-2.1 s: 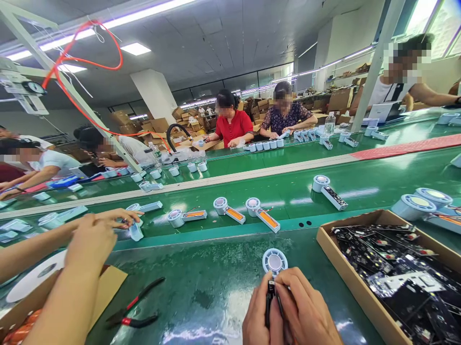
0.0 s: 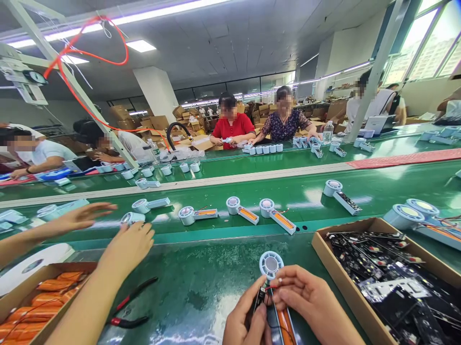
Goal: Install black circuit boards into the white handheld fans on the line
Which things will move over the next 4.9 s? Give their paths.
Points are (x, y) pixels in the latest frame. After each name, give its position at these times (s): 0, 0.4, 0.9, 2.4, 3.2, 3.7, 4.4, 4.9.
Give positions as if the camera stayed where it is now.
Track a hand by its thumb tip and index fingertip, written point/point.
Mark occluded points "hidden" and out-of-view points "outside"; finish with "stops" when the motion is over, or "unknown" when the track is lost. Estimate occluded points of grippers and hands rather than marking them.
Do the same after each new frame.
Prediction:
black circuit board: (261, 299) (256, 307) (254, 307) (251, 299) (302, 293) (294, 292) (295, 290) (294, 300)
left hand: (265, 300)/(263, 279) (260, 305)/(261, 280) (261, 302)/(259, 278) (246, 311)/(255, 273) (282, 290)/(272, 256) (279, 289)/(267, 254) (276, 279)/(267, 255) (277, 282)/(263, 250)
right hand: (275, 289)/(272, 282) (273, 292)/(268, 297) (275, 293)/(269, 300) (281, 291)/(266, 284) (301, 287)/(307, 284) (304, 305)/(283, 278) (296, 289)/(286, 295) (307, 316)/(290, 299)

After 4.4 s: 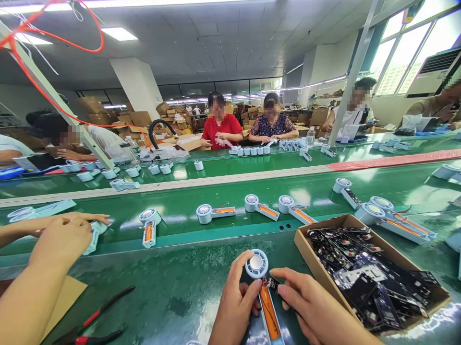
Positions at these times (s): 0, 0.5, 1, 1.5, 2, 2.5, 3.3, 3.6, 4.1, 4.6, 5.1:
black circuit board: (278, 287) (277, 297) (283, 290) (276, 297) (274, 294) (272, 292) (276, 292) (276, 291) (276, 293) (273, 295) (279, 298)
right hand: (278, 285)/(270, 292) (289, 311)/(274, 296) (285, 298)/(269, 279) (274, 300)/(268, 280) (276, 299)/(268, 280) (272, 298)/(267, 275) (274, 293)/(268, 279) (274, 294)/(268, 279) (272, 294)/(268, 279) (269, 299)/(267, 279) (276, 299)/(268, 277)

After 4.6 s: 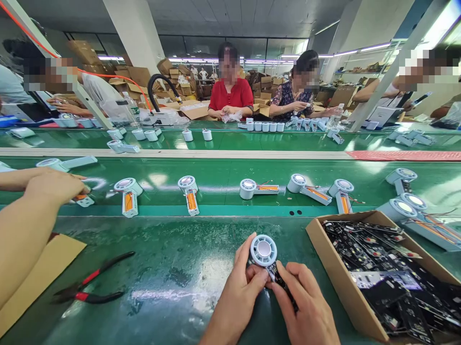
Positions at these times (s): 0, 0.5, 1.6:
white handheld fan: (267, 264) (272, 264) (281, 284)
black circuit board: (281, 282) (290, 287) (290, 305)
left hand: (265, 268)/(256, 237) (272, 269)/(256, 233) (277, 295)/(266, 243)
right hand: (276, 285)/(275, 265) (284, 286)/(276, 264) (284, 314)/(271, 293)

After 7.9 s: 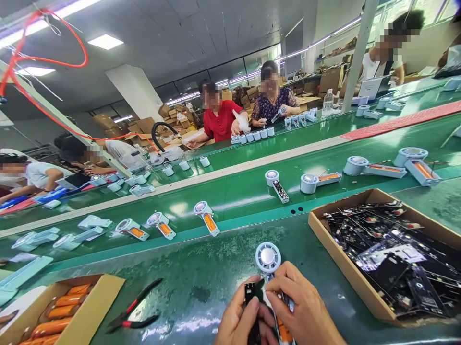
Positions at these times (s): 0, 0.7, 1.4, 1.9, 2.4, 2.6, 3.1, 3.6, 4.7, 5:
black circuit board: (253, 305) (229, 294) (254, 305) (255, 309) (257, 300) (257, 301) (257, 302) (258, 301) (264, 302) (261, 299)
left hand: (261, 296)/(262, 281) (225, 297)/(225, 278) (264, 297)/(265, 295) (260, 302)/(265, 291) (263, 295)/(265, 291) (261, 294)/(263, 290) (264, 298)/(266, 289) (265, 298)/(268, 288) (268, 299)/(273, 290) (265, 294)/(271, 287)
right hand: (274, 289)/(271, 302) (273, 291)/(269, 306) (270, 291)/(267, 306) (271, 294)/(269, 310) (283, 282)/(274, 285) (300, 292)/(286, 294) (277, 280)/(273, 290) (271, 291)/(267, 304) (276, 287)/(270, 299) (290, 298)/(274, 300)

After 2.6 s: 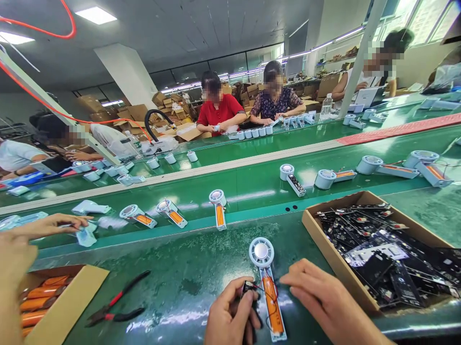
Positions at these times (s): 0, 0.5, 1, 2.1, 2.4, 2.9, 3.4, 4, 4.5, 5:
white handheld fan: (266, 273) (265, 270) (265, 268) (265, 267) (267, 271) (267, 269) (264, 266) (263, 261) stops
left hand: (254, 287)/(255, 284) (257, 291)/(258, 283) (258, 290)/(260, 282) (260, 292)/(265, 283) (258, 287)/(263, 281) (258, 285)/(260, 278) (256, 287)/(258, 272) unknown
right hand: (293, 285)/(279, 287) (271, 273)/(266, 283) (264, 284)/(259, 297) (269, 280)/(262, 291) (283, 291)/(267, 292) (269, 277)/(263, 281) (269, 273)/(261, 281) (265, 283)/(258, 289) (265, 279)/(265, 290) (266, 278)/(263, 290)

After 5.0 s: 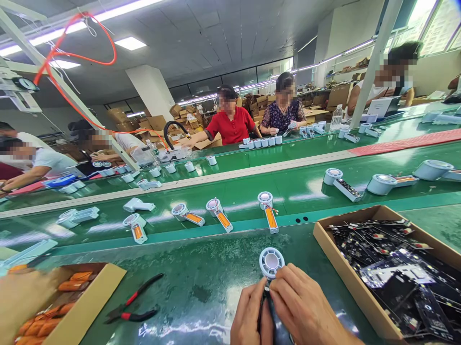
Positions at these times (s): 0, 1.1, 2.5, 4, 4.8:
white handheld fan: (274, 274) (276, 277) (281, 282) (280, 279) (279, 275)
black circuit board: (262, 305) (263, 305) (302, 282) (301, 295) (292, 295)
left hand: (262, 302)/(266, 281) (260, 305)/(253, 269) (279, 279)/(273, 252) (277, 281)/(271, 246) (280, 280)/(271, 246)
right hand: (276, 291)/(273, 304) (279, 300)/(263, 292) (310, 286)/(298, 276) (295, 296)/(285, 284) (296, 302)/(286, 274)

